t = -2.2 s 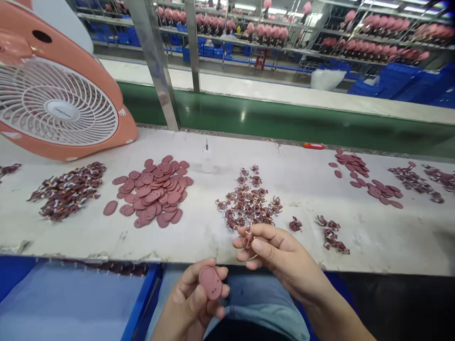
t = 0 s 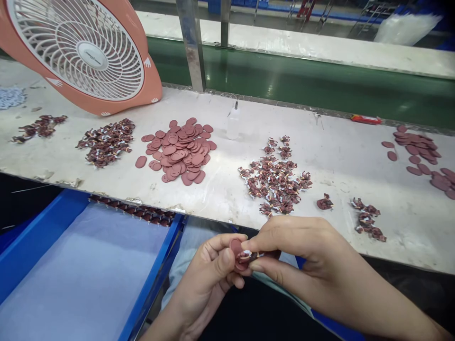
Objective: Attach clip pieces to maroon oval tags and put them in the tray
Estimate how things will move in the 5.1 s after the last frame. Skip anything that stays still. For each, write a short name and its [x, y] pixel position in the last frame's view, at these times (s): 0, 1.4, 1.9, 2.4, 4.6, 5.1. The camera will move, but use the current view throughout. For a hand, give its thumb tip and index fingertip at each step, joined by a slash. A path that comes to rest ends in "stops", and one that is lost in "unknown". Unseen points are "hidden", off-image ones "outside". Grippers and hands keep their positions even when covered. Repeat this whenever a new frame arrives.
maroon oval tag: [238, 254] [237, 263] [248, 293] [234, 261] [54, 209] [61, 205]
brown and white clip piece: [247, 256] [247, 275] [243, 271] [240, 267] [57, 206] [64, 201]
left hand: [235, 249]/[244, 245] [235, 262]/[243, 247] [235, 320]/[247, 280] [227, 259]/[242, 247] [83, 209]/[76, 210] [84, 207]/[77, 209]
right hand: [255, 262]/[253, 277] [254, 276]/[239, 275] unknown

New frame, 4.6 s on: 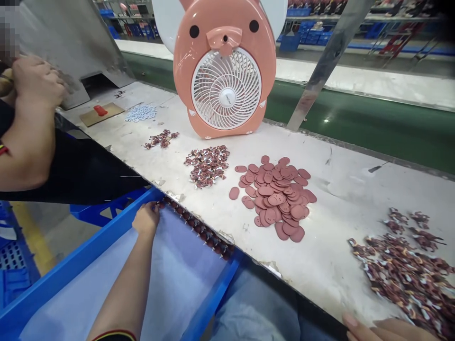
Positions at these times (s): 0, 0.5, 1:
maroon oval tag: [156, 207] [161, 205] [168, 201]
brown and white clip piece: [158, 205] [163, 203] [168, 199]

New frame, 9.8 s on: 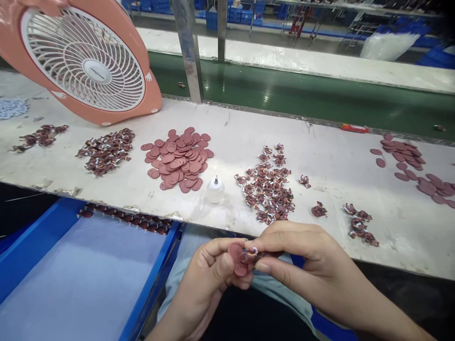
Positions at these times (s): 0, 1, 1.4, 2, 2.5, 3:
maroon oval tag: [238, 260] [238, 255] [236, 255] [231, 254] [224, 266] [207, 268]
brown and white clip piece: [250, 255] [245, 259] [241, 259] [235, 250] [227, 261] [212, 260]
left hand: [233, 253]/[246, 250] [233, 249]/[245, 251] [231, 247]/[241, 257] [227, 244]/[235, 255] [218, 252]/[227, 264] [196, 255]/[213, 259]
right hand: [258, 264]/[242, 253] [252, 266]/[252, 285] [246, 265]/[244, 278] [241, 256]/[228, 260] [235, 268]/[220, 277] [225, 279]/[210, 265]

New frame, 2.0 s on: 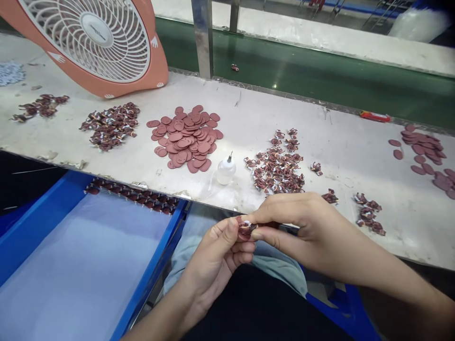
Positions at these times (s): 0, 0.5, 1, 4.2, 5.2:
maroon oval tag: [244, 230] [237, 240] [221, 241] hidden hidden
brown and white clip piece: [247, 226] [240, 236] [225, 234] hidden hidden
clear plastic glue bottle: [225, 172] [225, 172] [225, 172] [225, 172] [245, 212]
left hand: [240, 220]/[246, 231] [231, 227]/[238, 239] [210, 228]/[226, 233] [96, 172]/[97, 166] [195, 201]/[198, 211]
right hand: [254, 233]/[242, 235] [248, 242]/[234, 250] [243, 251]/[227, 236] [248, 164]/[247, 148] [212, 218]/[229, 204]

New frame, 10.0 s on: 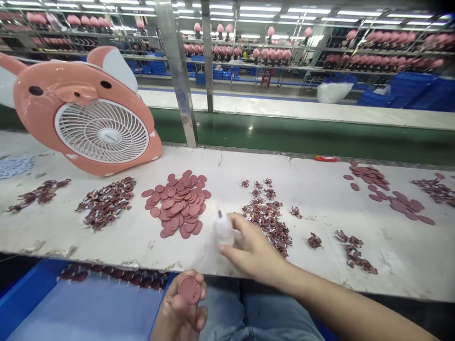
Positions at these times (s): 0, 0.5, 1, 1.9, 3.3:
maroon oval tag: [189, 291] hidden hidden [238, 330] [236, 323]
brown and white clip piece: [245, 184] [250, 186] [257, 190] [250, 315] [242, 322]
right hand: [223, 245]/[219, 221] [237, 183]/[240, 178] [256, 186]/[253, 188] [255, 319]/[244, 313] [253, 321]/[246, 330]

